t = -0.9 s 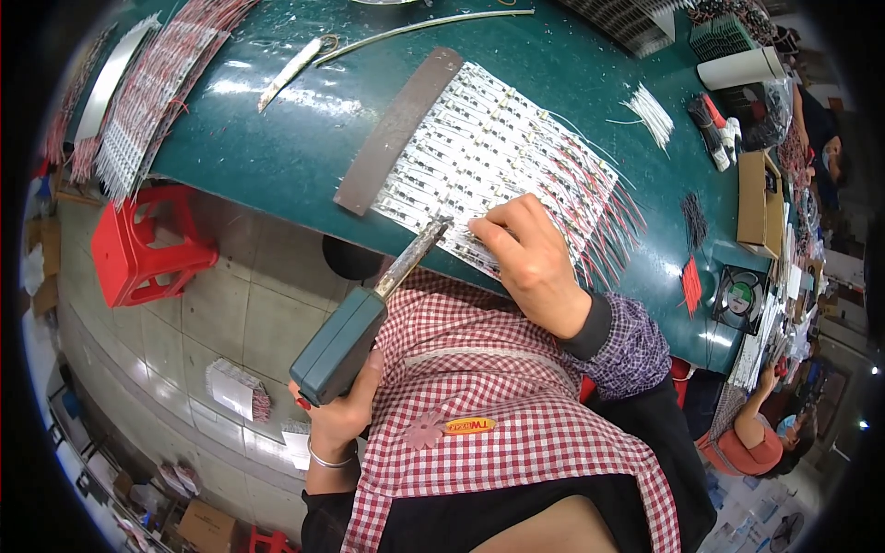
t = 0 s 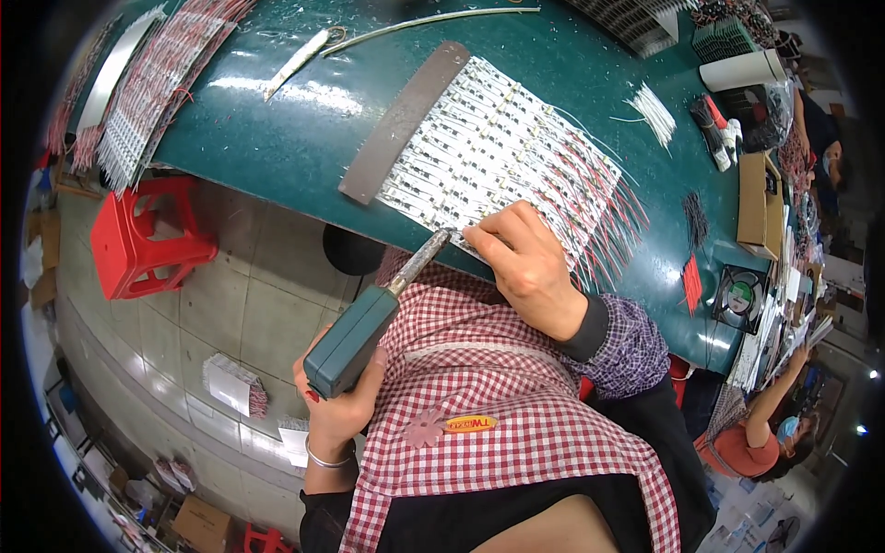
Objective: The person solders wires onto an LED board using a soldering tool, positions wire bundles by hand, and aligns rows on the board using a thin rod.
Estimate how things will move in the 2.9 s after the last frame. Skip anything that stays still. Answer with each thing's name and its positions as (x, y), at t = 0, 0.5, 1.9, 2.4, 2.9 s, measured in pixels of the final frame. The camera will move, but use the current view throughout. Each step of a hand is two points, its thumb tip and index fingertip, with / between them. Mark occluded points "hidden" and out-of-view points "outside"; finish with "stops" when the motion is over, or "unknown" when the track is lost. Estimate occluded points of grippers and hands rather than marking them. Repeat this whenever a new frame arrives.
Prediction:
dark green soldering gun: (364, 321) (338, 325) (329, 227) hidden (245, 83)
left hand: (377, 355)/(365, 338) (361, 359)/(343, 334) (363, 269)/(344, 235) unknown
right hand: (493, 250)/(473, 231) (491, 251)/(470, 232) (687, 219)/(690, 210) (703, 222)/(706, 218) (704, 221)/(703, 213)

